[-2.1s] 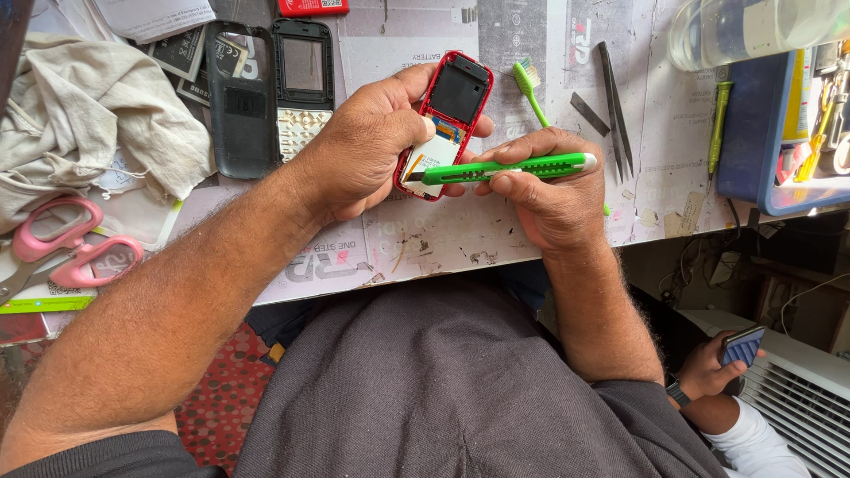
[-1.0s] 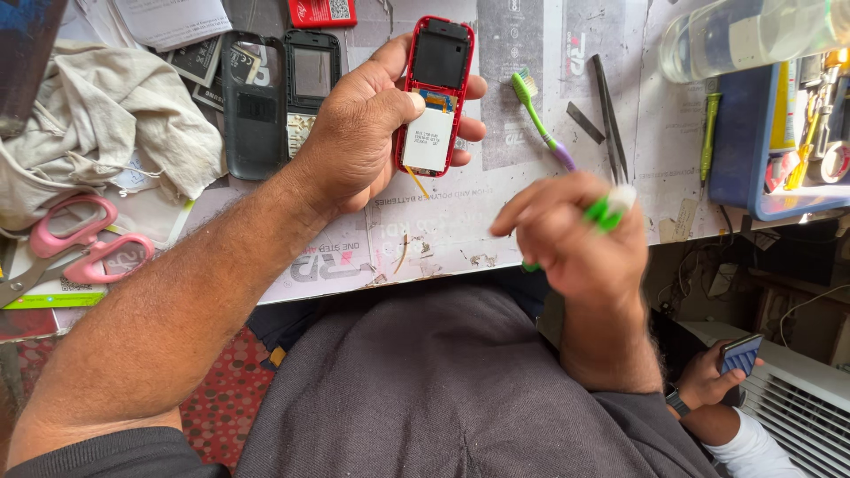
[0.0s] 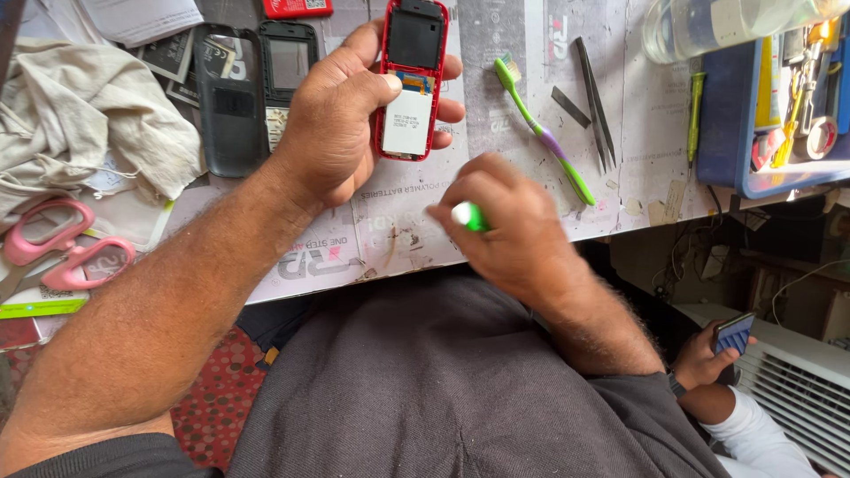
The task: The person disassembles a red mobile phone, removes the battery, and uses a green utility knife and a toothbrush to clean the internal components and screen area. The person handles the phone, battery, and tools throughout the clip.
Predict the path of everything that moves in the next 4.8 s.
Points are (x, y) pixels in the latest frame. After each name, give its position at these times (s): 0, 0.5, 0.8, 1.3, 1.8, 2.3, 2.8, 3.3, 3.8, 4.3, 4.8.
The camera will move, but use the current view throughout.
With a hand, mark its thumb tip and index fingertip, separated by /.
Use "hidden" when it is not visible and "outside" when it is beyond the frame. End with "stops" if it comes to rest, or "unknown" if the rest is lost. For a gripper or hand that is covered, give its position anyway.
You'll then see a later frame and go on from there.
red mobile phone: (410, 80) (413, 84) (418, 87) (422, 110) (421, 96) (421, 92) (425, 95) (425, 94) (425, 98) (432, 103) (442, 114)
green utility knife: (471, 216) (629, 94) (665, 99) stops
left hand: (389, 86)/(430, 32) (391, 85)/(436, 35) (389, 80)/(439, 41) (399, 85)/(441, 56) (393, 47)/(438, 44) (392, 49)/(443, 47) (394, 52)/(444, 47) (392, 50)/(444, 45) (394, 54)/(444, 49) (406, 59)/(455, 56) (441, 123)/(471, 69)
right hand: (430, 216)/(452, 207) (601, 108)/(631, 72) (459, 155)/(490, 119) (433, 178)/(457, 130) (424, 175)/(444, 116) (419, 175)/(442, 127) (423, 173)/(438, 133) (427, 160)/(437, 135) (430, 152)/(448, 137) (469, 114)/(479, 113) (474, 87)/(498, 79)

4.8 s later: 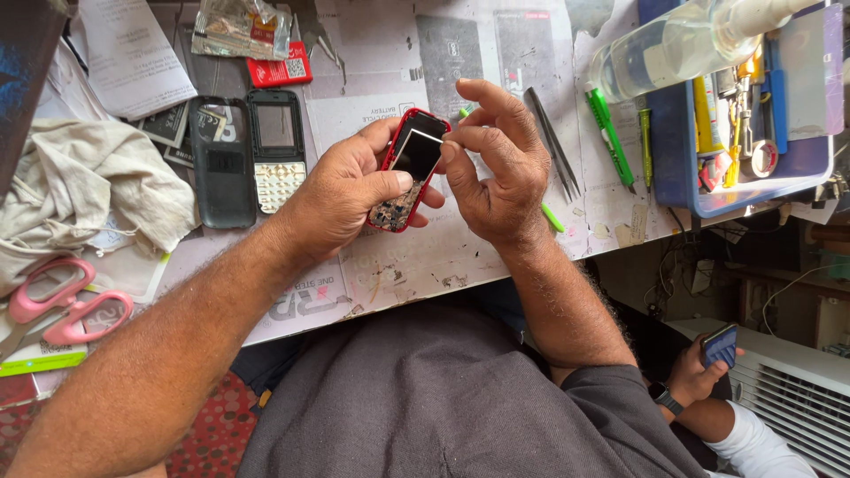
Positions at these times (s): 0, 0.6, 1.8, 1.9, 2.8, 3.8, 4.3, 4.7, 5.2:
red mobile phone: (409, 170) (410, 171) (413, 177) (413, 177) (408, 174) (395, 158) stops
left hand: (408, 178)/(432, 130) (407, 179)/(430, 131) (414, 170)/(433, 150) (416, 171)/(433, 148) (415, 165)/(428, 147) (393, 177)/(408, 103) (391, 175)/(405, 102) (393, 177)/(408, 105) (393, 183)/(410, 108)
right hand: (435, 146)/(454, 138) (446, 141)/(455, 136) (433, 156)/(433, 135) (432, 158)/(433, 134) (432, 162)/(422, 127) (403, 173)/(429, 115) (402, 171)/(428, 119) (403, 176)/(432, 131) (403, 177)/(435, 134)

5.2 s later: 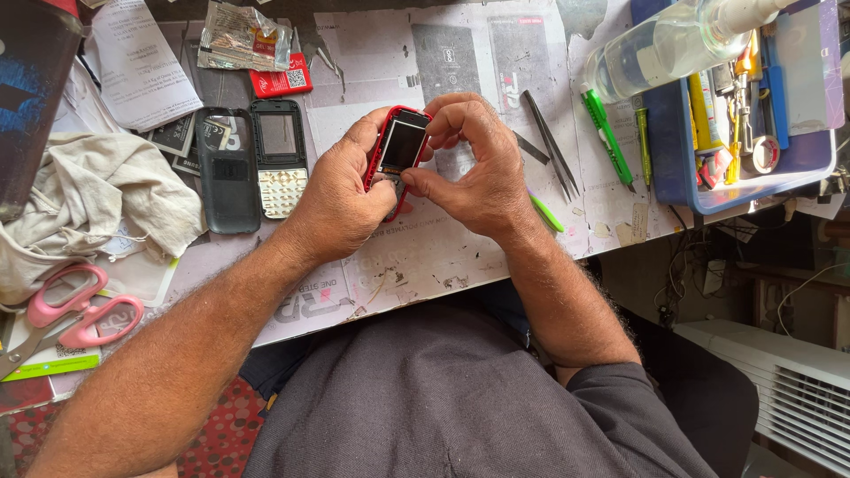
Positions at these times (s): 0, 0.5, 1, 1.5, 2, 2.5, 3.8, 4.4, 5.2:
red mobile phone: (394, 163) (400, 168) (400, 173) (402, 174) (394, 168) (395, 166) (396, 173) (393, 170) (397, 186)
left hand: (391, 185)/(406, 112) (399, 176)/(413, 123) (404, 179)/(421, 137) (401, 181)/(419, 148) (397, 171)/(410, 136) (397, 169)/(410, 135) (397, 164)/(413, 144) (392, 160)/(407, 139) (404, 199)/(426, 164)
right hand: (401, 179)/(430, 136) (392, 168)/(411, 112) (393, 156)/(419, 133) (387, 167)/(423, 138) (410, 167)/(404, 115) (407, 159)/(405, 110) (403, 140)/(404, 125) (413, 143)/(402, 116) (413, 169)/(316, 139)

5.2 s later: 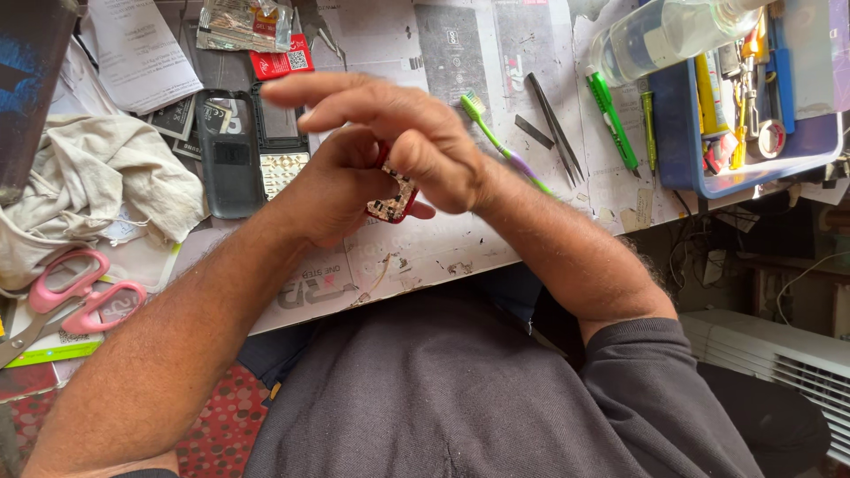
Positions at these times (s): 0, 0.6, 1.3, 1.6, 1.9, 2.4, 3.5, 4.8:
red mobile phone: (398, 173) (407, 171) (404, 158) (395, 175) (405, 161) (387, 152) (380, 123) hidden
thin yellow tape strip: hidden hidden hidden hidden hidden hidden (513, 127) (415, 217)
left hand: (405, 186)/(427, 150) (404, 193)/(432, 137) (398, 191)/(430, 122) (399, 185)/(420, 150) (399, 188)/(427, 123) (378, 170)/(412, 125) (374, 157)/(397, 80) unknown
right hand: (416, 147)/(316, 120) (448, 73)/(339, 48) (526, 4)/outside (422, 132)/(316, 112) (496, 23)/outside (423, 193)/(427, 185) (532, 129)/(534, 111) (460, 192)/(465, 189)

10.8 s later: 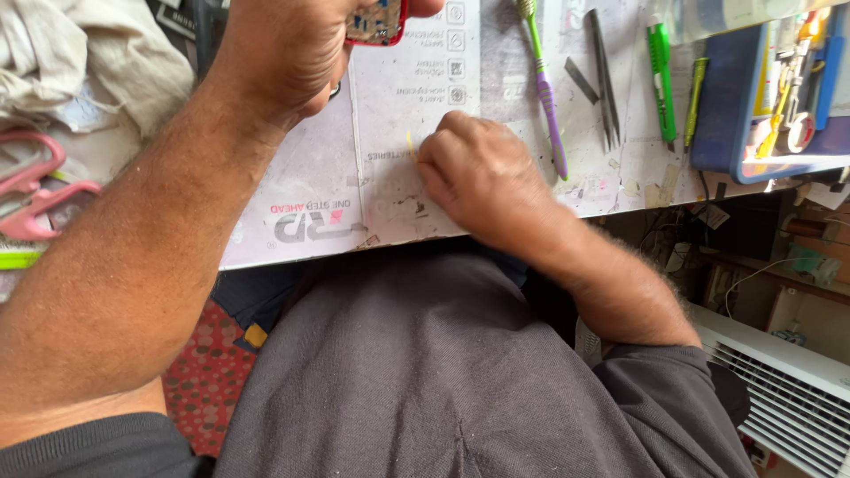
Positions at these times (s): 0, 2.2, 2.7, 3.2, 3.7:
red mobile phone: hidden outside (397, 7) (398, 34) (440, 20)
right hand: (422, 163)/(431, 161) (627, 18)/(614, 8) (453, 175)/(463, 119) (433, 231)/(436, 218) outside

